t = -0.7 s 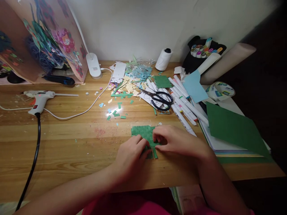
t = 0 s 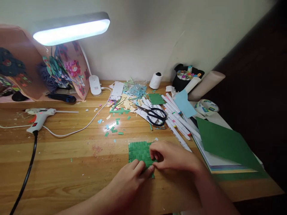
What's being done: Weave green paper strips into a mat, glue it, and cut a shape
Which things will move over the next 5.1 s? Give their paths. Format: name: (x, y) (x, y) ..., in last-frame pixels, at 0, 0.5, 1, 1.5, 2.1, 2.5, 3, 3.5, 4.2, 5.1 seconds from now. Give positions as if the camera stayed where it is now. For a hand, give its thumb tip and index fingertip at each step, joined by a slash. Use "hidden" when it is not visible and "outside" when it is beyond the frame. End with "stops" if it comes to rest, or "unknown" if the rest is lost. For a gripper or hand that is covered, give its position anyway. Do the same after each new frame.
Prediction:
left hand: (142, 181)/(153, 167) (141, 183)/(151, 173) (140, 185)/(149, 177) (143, 187)/(153, 173) (147, 192)/(152, 179) (147, 198)/(153, 181) (147, 198)/(153, 182) (147, 199)/(153, 181) (146, 198)/(153, 180) (149, 200)/(156, 180)
right hand: (158, 164)/(155, 162) (157, 163)/(155, 162) (150, 157)/(152, 158) (148, 156)/(151, 157) (151, 166)/(153, 163) (146, 166)/(147, 164) (143, 167)/(142, 165) (144, 166)/(141, 165) (148, 165)/(144, 165) (154, 164)/(149, 162)

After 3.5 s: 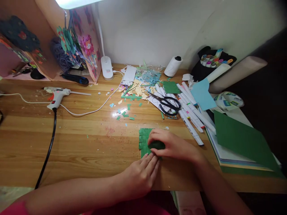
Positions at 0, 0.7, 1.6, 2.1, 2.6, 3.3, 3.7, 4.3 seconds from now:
green paper strip: (131, 97) (131, 97) (131, 97) (131, 97) (131, 97) (132, 96) (129, 86) (159, 129)
left hand: (155, 175)/(161, 162) (155, 174)/(161, 161) (156, 175)/(164, 162) (157, 176)/(164, 162) (155, 163)/(161, 157) (126, 97)/(123, 96) (124, 92)/(123, 94) (152, 139)/(150, 137)
right hand: (154, 148)/(151, 147) (157, 148)/(154, 147) (163, 148)/(159, 146) (163, 148)/(158, 145) (156, 143)/(156, 144) (150, 139)/(150, 141) (151, 138)/(152, 142) (157, 123)/(150, 127)

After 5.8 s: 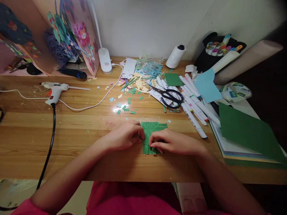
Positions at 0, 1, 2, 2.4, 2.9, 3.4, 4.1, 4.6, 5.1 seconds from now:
left hand: (137, 137)/(143, 140) (142, 153)/(143, 150) (140, 150)/(144, 146) (137, 146)/(142, 145) (137, 146)/(142, 142) (138, 145)/(142, 143) (145, 136)/(151, 138) (151, 152)/(150, 143) (149, 144)/(150, 146)
right hand: (151, 145)/(152, 150) (153, 146)/(152, 146) (149, 146)/(150, 148) (149, 146)/(149, 148) (147, 144)/(148, 146) (147, 145)/(148, 146) (149, 145)/(151, 139) (152, 136)/(156, 136) (154, 134)/(152, 142)

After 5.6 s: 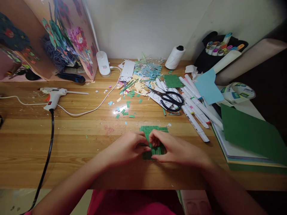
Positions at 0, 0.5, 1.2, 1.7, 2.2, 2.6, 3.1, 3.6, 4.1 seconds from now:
left hand: (149, 149)/(150, 153) (147, 149)/(150, 154) (152, 161)/(153, 156) (145, 152)/(151, 158) (144, 151)/(147, 149) (142, 149)/(148, 149) (146, 151)/(154, 152) (148, 152)/(151, 150) (139, 151)/(149, 151)
right hand: (153, 156)/(152, 147) (154, 152)/(153, 149) (153, 134)/(150, 137) (154, 153)/(152, 153) (156, 154)/(154, 155) (156, 151)/(154, 153) (160, 151)/(160, 150) (160, 152)/(161, 151) (157, 152)/(157, 150)

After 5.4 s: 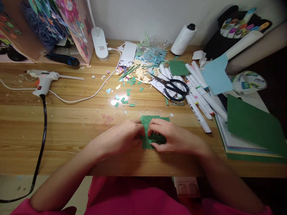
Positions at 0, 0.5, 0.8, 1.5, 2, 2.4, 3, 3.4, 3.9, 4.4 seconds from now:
left hand: (138, 138)/(145, 141) (136, 136)/(143, 141) (136, 137)/(143, 140) (148, 140)/(151, 142) (155, 142)/(153, 142) (153, 140)/(151, 144) stops
right hand: (154, 143)/(150, 140) (157, 141)/(153, 139) (157, 140)/(157, 139) (160, 142)/(161, 140) (159, 142)/(162, 141) (160, 149)/(159, 135) (162, 144)/(160, 140) (161, 143)/(162, 146) (161, 129)/(162, 132) (162, 145)/(160, 139)

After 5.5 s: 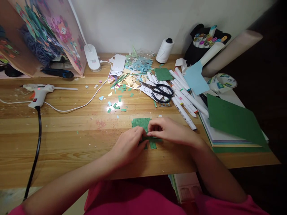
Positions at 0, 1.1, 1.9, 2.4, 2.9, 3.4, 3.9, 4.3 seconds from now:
left hand: (147, 141)/(144, 140) (146, 147)/(144, 149) (149, 142)/(150, 142) (153, 141)/(151, 141) (151, 140)/(151, 140) (151, 141)/(151, 140) (152, 142)/(151, 143) (151, 141)/(151, 139)
right hand: (149, 135)/(152, 136) (156, 140)/(156, 141) (164, 138)/(164, 138) (164, 133)/(164, 132) (158, 144)/(161, 139) (158, 139)/(158, 138) (154, 131)/(156, 126) (156, 136)/(159, 134)

